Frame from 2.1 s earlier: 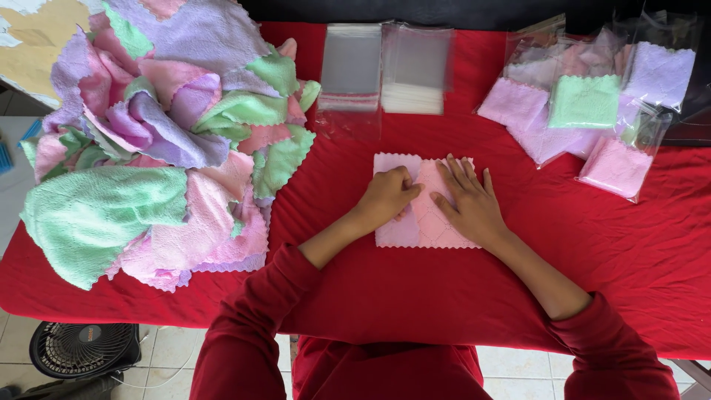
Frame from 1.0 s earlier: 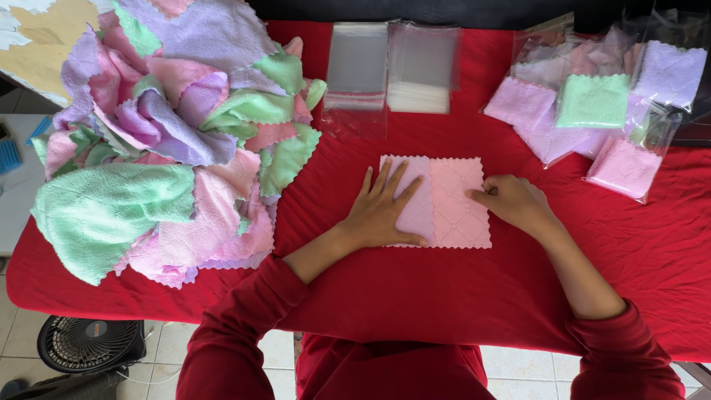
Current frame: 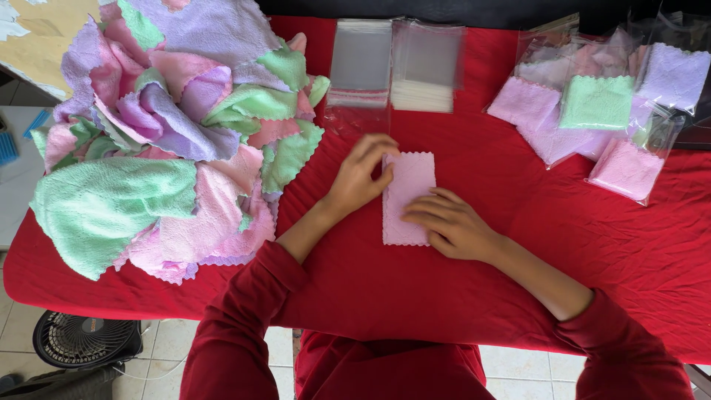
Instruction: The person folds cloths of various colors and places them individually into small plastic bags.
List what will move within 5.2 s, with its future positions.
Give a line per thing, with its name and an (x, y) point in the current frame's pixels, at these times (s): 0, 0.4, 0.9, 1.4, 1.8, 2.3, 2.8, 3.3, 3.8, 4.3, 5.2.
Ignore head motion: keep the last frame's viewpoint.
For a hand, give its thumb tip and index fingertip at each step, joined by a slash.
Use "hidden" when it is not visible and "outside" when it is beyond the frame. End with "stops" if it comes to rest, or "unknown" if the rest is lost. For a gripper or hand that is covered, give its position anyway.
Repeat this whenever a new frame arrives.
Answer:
pink and lilac cloth: (409, 199) (408, 200) (410, 190) (405, 215) (407, 217) (404, 214) (404, 214) (404, 214) (482, 127) (436, 180) (432, 194)
clear plastic bag: hidden hidden hidden hidden (424, 66) (425, 64) (384, 183) (387, 189) (395, 204) (384, 215) (385, 228)
left hand: (392, 165)/(399, 152) (392, 209)/(404, 193) (402, 190)/(396, 185) (400, 197)/(384, 171) (421, 232)/(432, 195) (404, 198)/(417, 173) (379, 156)/(387, 142) (388, 170)/(390, 149) (397, 185)/(408, 168) (399, 184)/(411, 175) (407, 203)/(423, 182)
right hand: (430, 224)/(403, 217) (433, 229)/(423, 218) (432, 188)/(426, 183) (422, 209)/(419, 201) (448, 118)/(442, 112) (450, 101)/(448, 96) (419, 189)/(413, 176) (417, 215)/(418, 195) (481, 135)/(493, 118) (447, 191)/(446, 172) (418, 197)/(433, 171)

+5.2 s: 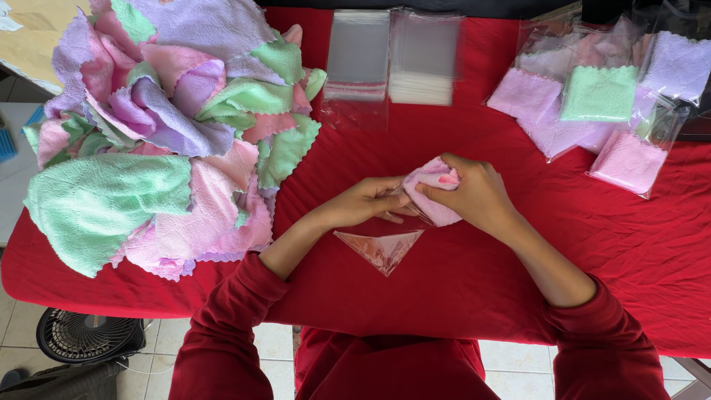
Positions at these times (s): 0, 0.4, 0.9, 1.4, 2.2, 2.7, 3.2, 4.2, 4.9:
pink and lilac cloth: (433, 190) (432, 189) (429, 186) (428, 183) (421, 194) (415, 194) (440, 148) (420, 173) (411, 170)
clear plastic bag: (386, 226) (383, 227) (385, 226) (380, 221) (378, 224) (377, 214) (393, 108) (385, 130) (379, 133)
left hand: (408, 199)/(424, 178) (407, 206)/(418, 181) (401, 183)/(414, 178) (401, 181)/(412, 173) (409, 195)/(410, 174) (402, 195)/(409, 165) (385, 191)/(399, 147) (398, 175)/(398, 151) (394, 166)/(391, 141)
right hand: (419, 193)/(435, 166) (412, 191)/(429, 176) (413, 186)/(426, 166) (412, 186)/(424, 159) (408, 200)/(415, 179) (417, 194)/(419, 177) (458, 145)/(452, 142) (415, 172)/(421, 164) (435, 166)/(424, 166)

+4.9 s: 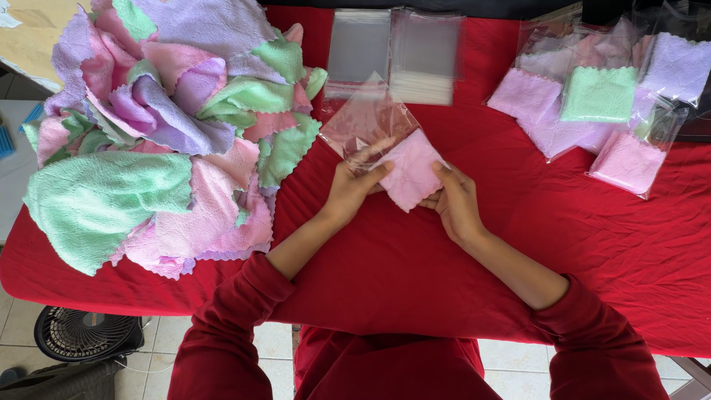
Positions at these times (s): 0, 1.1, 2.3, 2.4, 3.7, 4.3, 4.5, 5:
clear plastic bag: (380, 131) (379, 138) (388, 135) (392, 135) (395, 158) (409, 167) (407, 167) (424, 168)
left hand: (394, 164)/(392, 140) (406, 186)/(398, 134) (408, 180)/(401, 146) (411, 186)/(405, 154) (406, 184)/(402, 154) (411, 187)/(413, 175) (411, 185)/(413, 167) (392, 163)/(392, 136)
right hand: (435, 165)/(425, 165) (425, 181)/(428, 175) (431, 175)/(435, 180) (431, 177)/(435, 182) (422, 191)/(423, 189) (420, 188)/(425, 190) (414, 190)/(424, 195) (422, 187)/(430, 188)

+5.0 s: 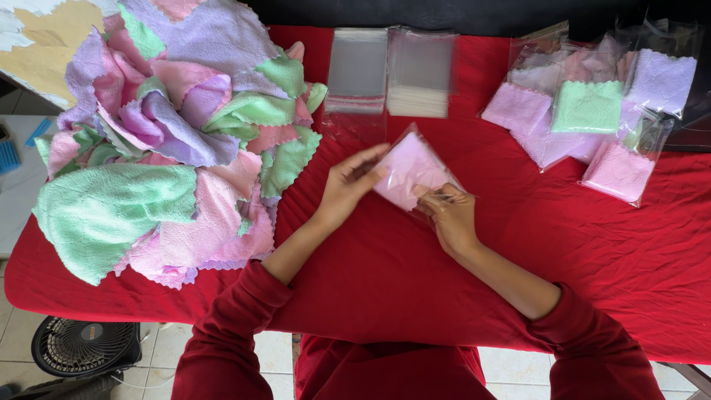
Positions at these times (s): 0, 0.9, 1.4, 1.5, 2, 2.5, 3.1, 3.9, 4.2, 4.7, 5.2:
pink and lilac cloth: (412, 171) (406, 179) (403, 191) (402, 190) (394, 183) (429, 153) (670, 53) (672, 63) stops
clear plastic bag: (417, 174) (412, 160) (409, 170) (407, 168) (393, 161) (427, 134) (671, 42) (677, 57) stops
pink and lilac cloth: (191, 90) (191, 90) (191, 90) (191, 90) (191, 90) (191, 90) (191, 90) (191, 90) (191, 90) (165, 45) (368, 143)
left hand: (387, 170)/(386, 144) (373, 170)/(376, 165) (386, 173)/(392, 173) (388, 174)/(391, 171) (374, 165)/(376, 161) (389, 172)/(387, 146) (422, 256)/(431, 207) (424, 253)/(424, 191) (313, 105)/(306, 123) outside/(155, 4) (362, 81)/(373, 71)
right hand: (417, 194)/(425, 195) (440, 162)/(426, 152) (434, 169)/(426, 165) (433, 169)/(423, 164) (410, 182)/(412, 168) (456, 155)/(451, 148) (677, 70)/(677, 89) (428, 199)/(424, 172) (426, 208)/(417, 184) (431, 214)/(422, 190) (430, 223)/(424, 180)

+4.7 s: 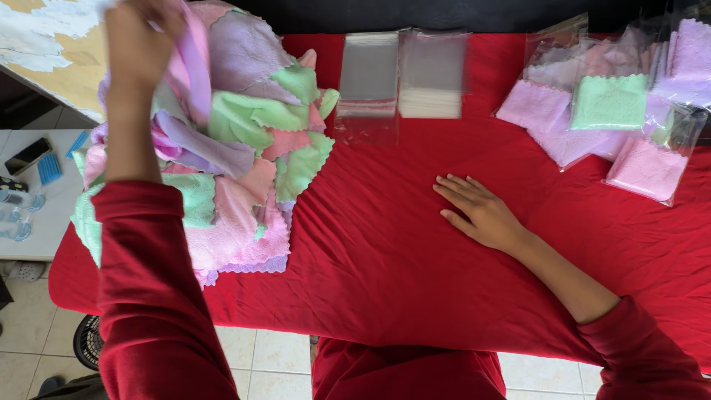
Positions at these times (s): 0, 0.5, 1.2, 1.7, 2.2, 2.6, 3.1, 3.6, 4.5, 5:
pink and lilac cloth: (187, 58) (367, 140) (435, 215) (424, 216) (423, 209) (420, 209) (431, 209) (453, 210) (455, 214) (456, 216)
left hand: (171, 14)/(178, 21) (368, 83)/(378, 73) (362, 201)/(368, 200) (358, 182)/(358, 174) (398, 191)/(396, 163) (376, 192)/(349, 162) (401, 194)/(389, 180) (465, 194)/(456, 182) (424, 199)/(433, 171) (455, 220)/(464, 184)
right hand: (444, 213)/(434, 189) (442, 222)/(436, 179) (506, 217)/(509, 218) (487, 182)/(485, 175) (453, 198)/(456, 173) (450, 199)/(458, 169) (449, 199)/(458, 169) (467, 198)/(466, 168) (416, 276)/(412, 224) (492, 203)/(502, 201)

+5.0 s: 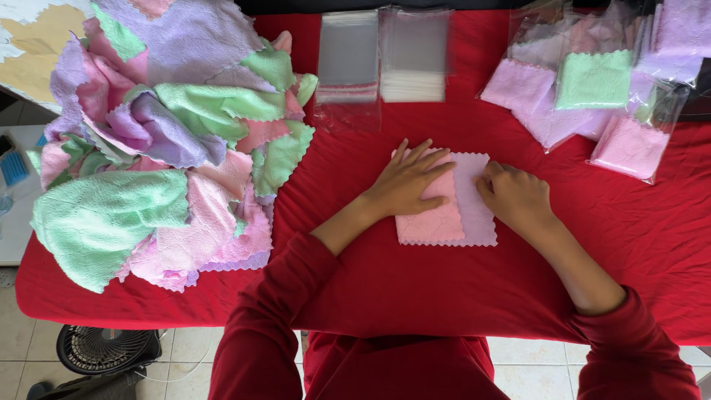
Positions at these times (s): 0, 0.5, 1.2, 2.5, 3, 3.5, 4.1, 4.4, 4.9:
pink and lilac cloth: (446, 198) (444, 196) (430, 212) (399, 210) (397, 202) (396, 185) (397, 184) (399, 184) (392, 184)
clear plastic bag: hidden hidden hidden hidden hidden hidden (413, 51) (414, 50) (377, 133)
left hand: (445, 202)/(453, 165) (409, 201)/(388, 195) (387, 232)/(388, 179) (418, 206)/(431, 180) (388, 229)/(402, 196) (380, 173)/(379, 180) (412, 198)/(419, 164) (423, 216)/(404, 159) (336, 133)/(384, 125)
right hand: (481, 182)/(491, 181) (477, 188)/(496, 198) (467, 209)/(475, 215) (428, 238)/(404, 232) (423, 219)/(400, 213) (413, 169)/(409, 178) (442, 104)/(436, 111) (439, 72)/(435, 68) (409, 161)/(406, 153)

